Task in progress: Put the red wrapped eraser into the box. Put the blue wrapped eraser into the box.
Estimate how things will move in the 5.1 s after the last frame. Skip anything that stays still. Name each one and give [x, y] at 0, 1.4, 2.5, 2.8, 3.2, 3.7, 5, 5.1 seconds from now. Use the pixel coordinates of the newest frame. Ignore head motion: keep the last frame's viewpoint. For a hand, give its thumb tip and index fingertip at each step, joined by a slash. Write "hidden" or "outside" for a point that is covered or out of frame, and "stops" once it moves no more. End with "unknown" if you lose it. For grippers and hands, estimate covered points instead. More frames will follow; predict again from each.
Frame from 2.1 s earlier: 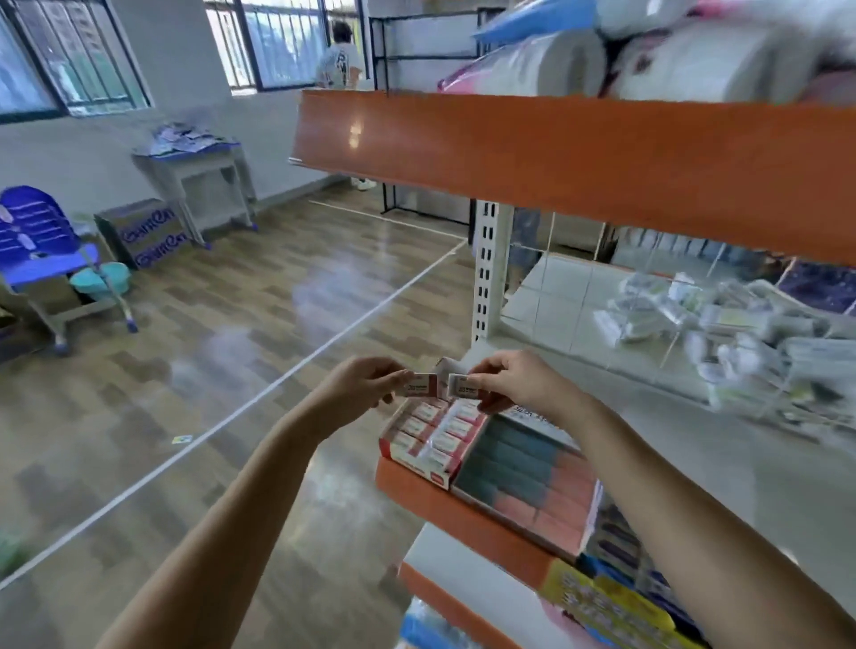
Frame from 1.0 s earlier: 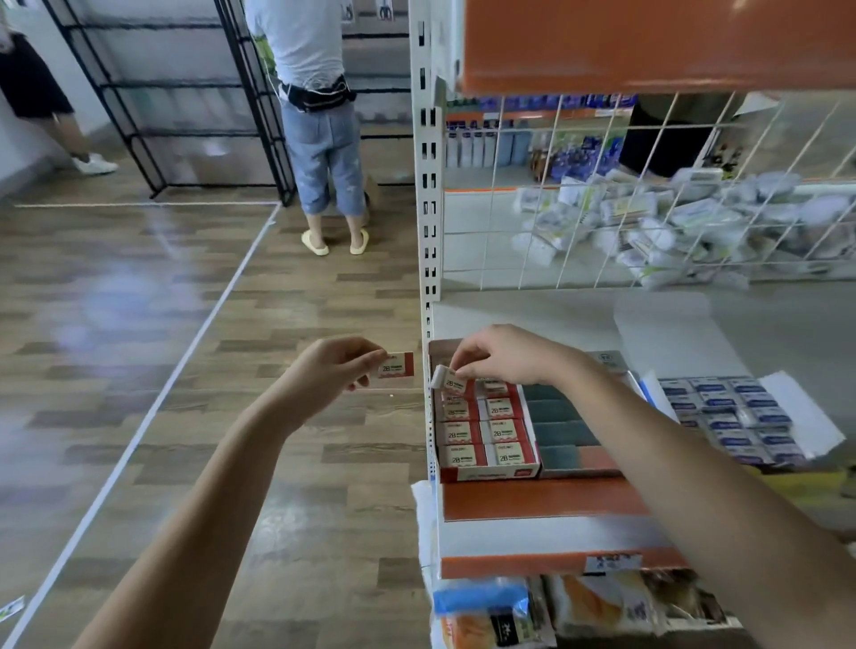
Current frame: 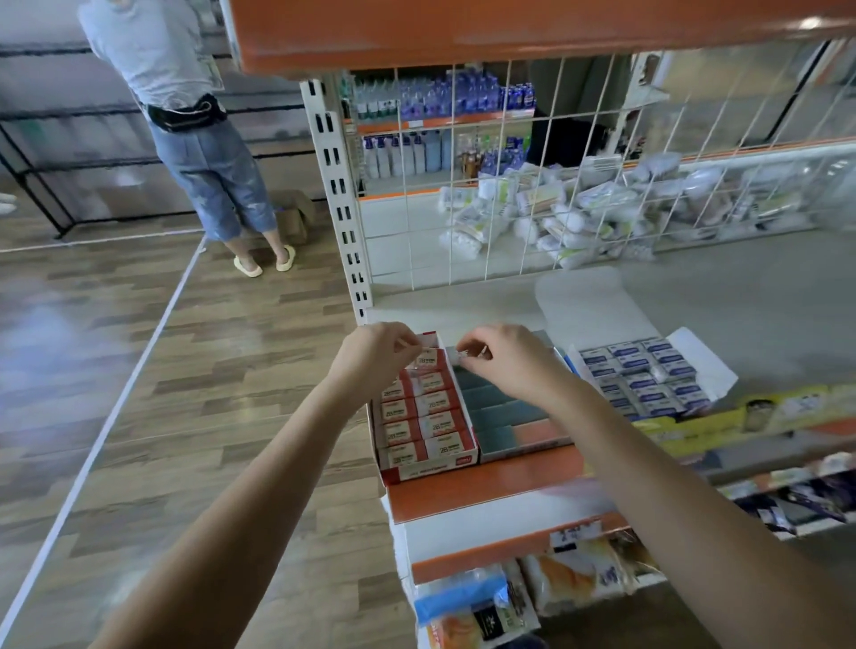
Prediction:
blue wrapped eraser: hidden hidden hidden hidden outside outside [455, 378] [459, 377]
blue wrapped eraser: hidden hidden hidden outside outside outside [497, 397] [495, 403]
left hand: [421, 343]/[419, 342] outside outside outside outside [818, 365]/outside [430, 369]/[443, 380] [437, 366]/[446, 374]
right hand: [456, 353]/[456, 341] outside outside outside outside outside [489, 406]/[474, 382] [489, 412]/[474, 388]

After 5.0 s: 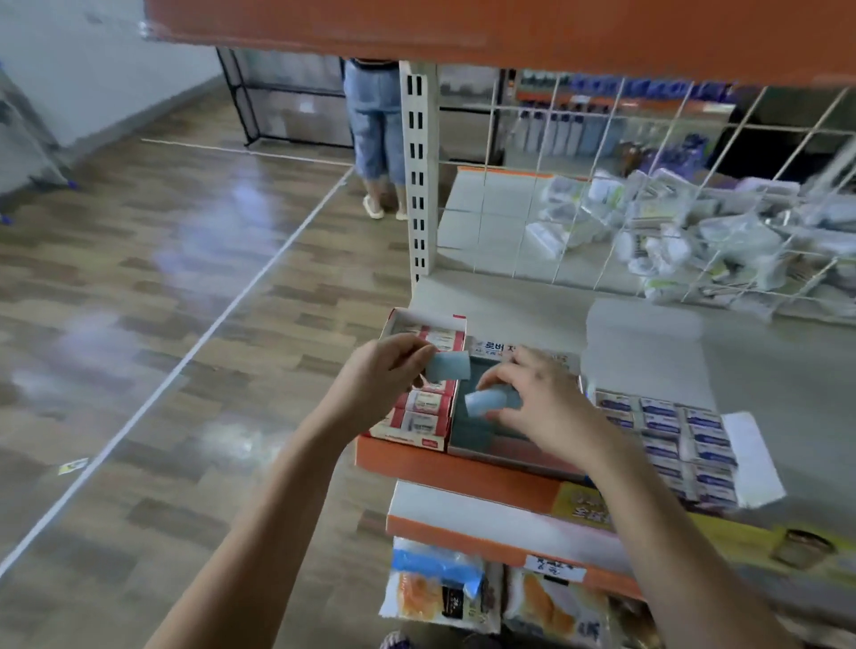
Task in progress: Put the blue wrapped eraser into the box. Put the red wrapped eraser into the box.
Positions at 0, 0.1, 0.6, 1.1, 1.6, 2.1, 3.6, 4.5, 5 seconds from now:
blue wrapped eraser: [448, 365] [453, 366] [461, 365] [483, 393] [477, 413] stops
blue wrapped eraser: [490, 400] [486, 405] [474, 435] stops
left hand: [429, 349]/[436, 363] [436, 348]/[444, 359] [444, 344]/[453, 357] [478, 364]/[471, 372] [479, 386]/[478, 392] [494, 396]/[506, 400] outside outside outside
right hand: [475, 405]/[473, 378] [474, 410]/[472, 383] [465, 439]/[460, 407] [515, 407]/[507, 384] [519, 411]/[513, 391] [517, 407]/[511, 388] outside outside outside

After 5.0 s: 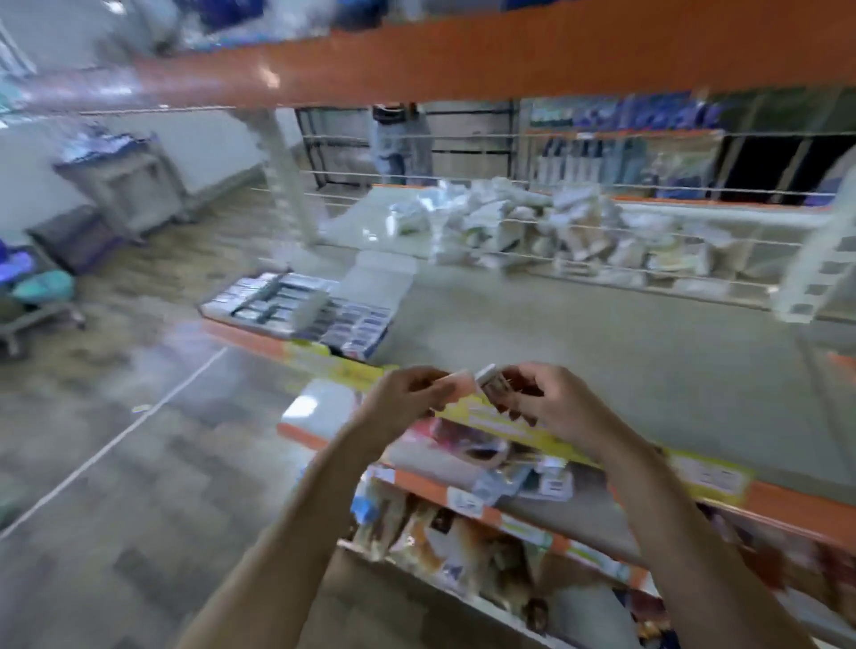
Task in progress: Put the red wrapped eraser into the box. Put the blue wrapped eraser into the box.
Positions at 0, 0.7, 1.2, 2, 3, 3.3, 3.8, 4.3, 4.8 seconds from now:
pink wrapped eraser: [457, 385] [261, 294] [273, 283] [276, 298] stops
red wrapped eraser: [494, 384] [291, 286] [289, 273] [284, 272] [260, 277] hidden hidden hidden hidden
left hand: [456, 386]/[458, 389] [261, 291]/[264, 292] [275, 278]/[277, 280] [273, 285]/[287, 285] [227, 292]/[242, 289] [240, 283]/[253, 278] [409, 290]/[434, 273] [772, 455]/[808, 434] outside
right hand: [486, 393]/[487, 393] [290, 286]/[288, 279] [285, 271]/[291, 267] [281, 269]/[286, 267] [256, 269]/[261, 273] [257, 264]/[265, 264] [428, 303]/[447, 288] outside outside

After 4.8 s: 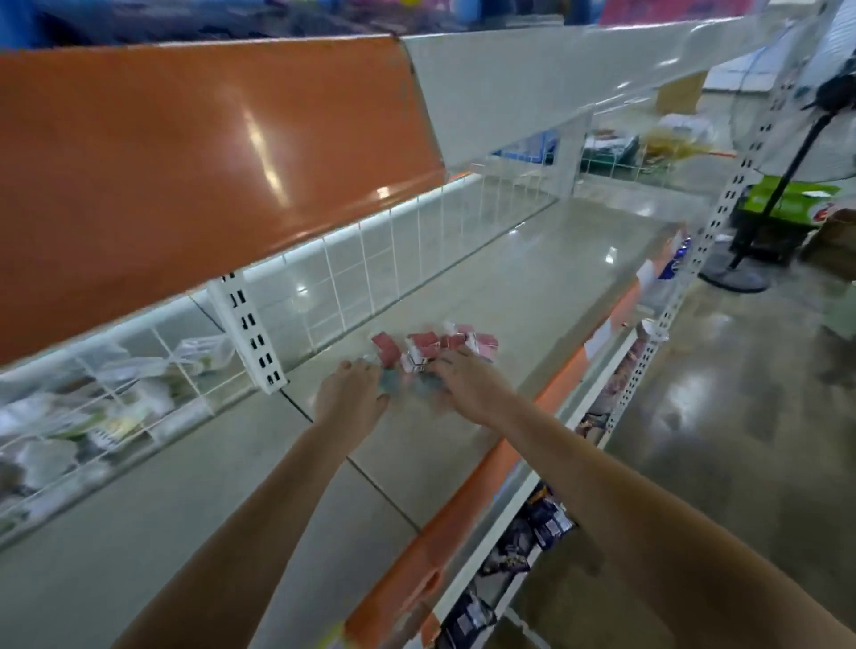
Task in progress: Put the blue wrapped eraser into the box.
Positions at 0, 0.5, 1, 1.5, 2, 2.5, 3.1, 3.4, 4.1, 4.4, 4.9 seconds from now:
blue wrapped eraser: [389, 381] [374, 411] outside hidden hidden hidden hidden hidden hidden hidden hidden
blue wrapped eraser: [429, 381] [423, 383] outside hidden hidden hidden hidden hidden hidden hidden hidden
left hand: [384, 386]/[379, 366] [375, 411]/[367, 402] outside unknown
right hand: [439, 377]/[428, 362] [424, 390]/[409, 365] outside unknown

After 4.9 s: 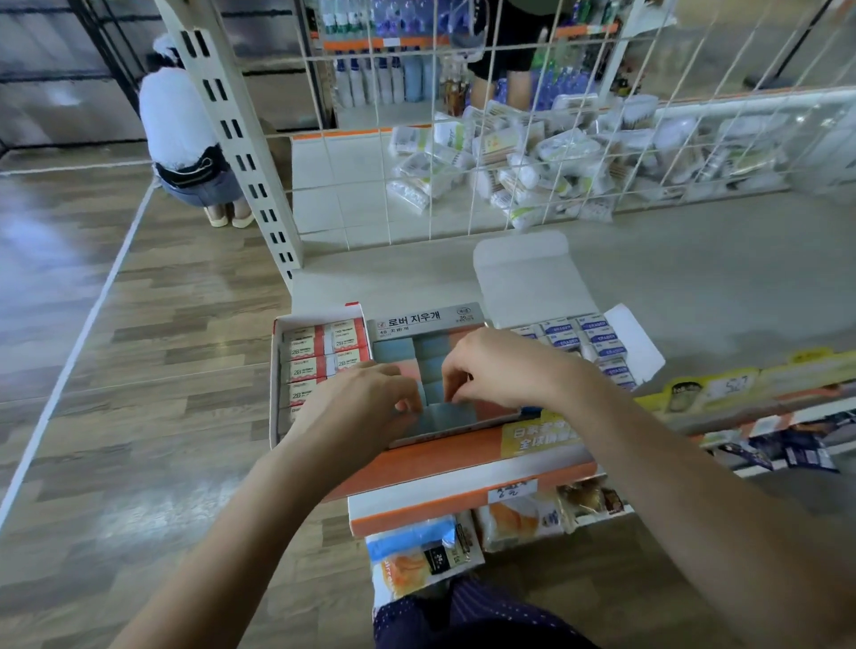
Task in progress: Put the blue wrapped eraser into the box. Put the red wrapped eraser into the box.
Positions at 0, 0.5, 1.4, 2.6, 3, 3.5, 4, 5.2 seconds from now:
red wrapped eraser: hidden hidden hidden outside outside outside [550, 450] [254, 323]
red wrapped eraser: hidden hidden hidden outside outside outside [602, 368] [299, 322]
left hand: [425, 403]/[428, 398] [472, 340]/[460, 334] outside outside outside outside [530, 452]/[543, 444] [242, 318]/[247, 319]
right hand: [448, 391]/[442, 396] [483, 336]/[476, 328] outside outside outside outside [606, 351]/[604, 360] [315, 326]/[302, 301]

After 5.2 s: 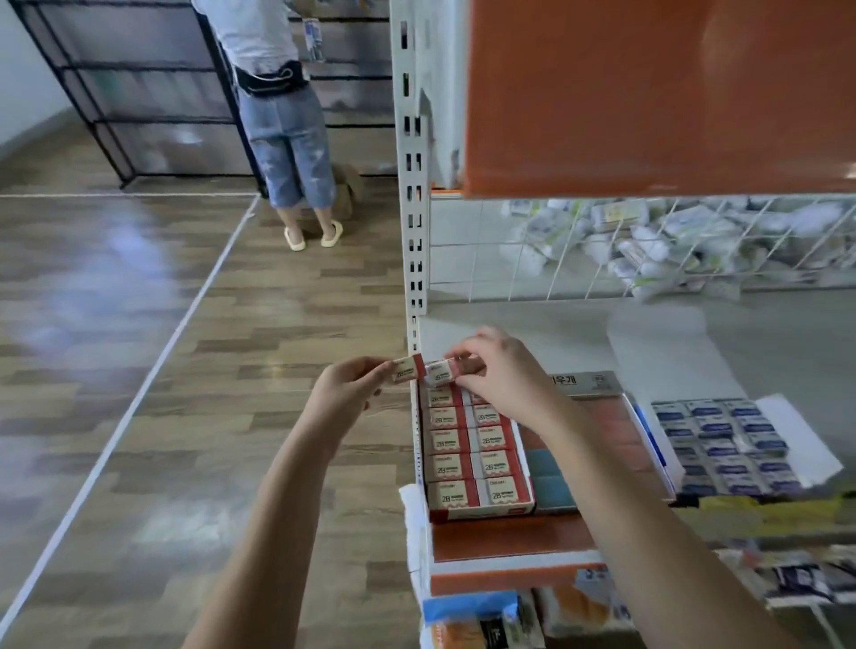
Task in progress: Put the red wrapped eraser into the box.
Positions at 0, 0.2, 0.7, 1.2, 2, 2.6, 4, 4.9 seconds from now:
red wrapped eraser: [407, 368] [413, 361] [412, 364] [462, 369] [478, 371] hidden hidden hidden
left hand: [395, 362]/[402, 363] [399, 357]/[407, 361] [398, 358]/[406, 363] [457, 350]/[450, 344] [467, 367]/[460, 348] [549, 342]/[544, 328] outside outside
right hand: [457, 376]/[445, 351] [448, 378]/[443, 353] [445, 376]/[447, 368] [504, 368]/[503, 343] [501, 372]/[496, 355] [564, 358]/[557, 327] outside outside

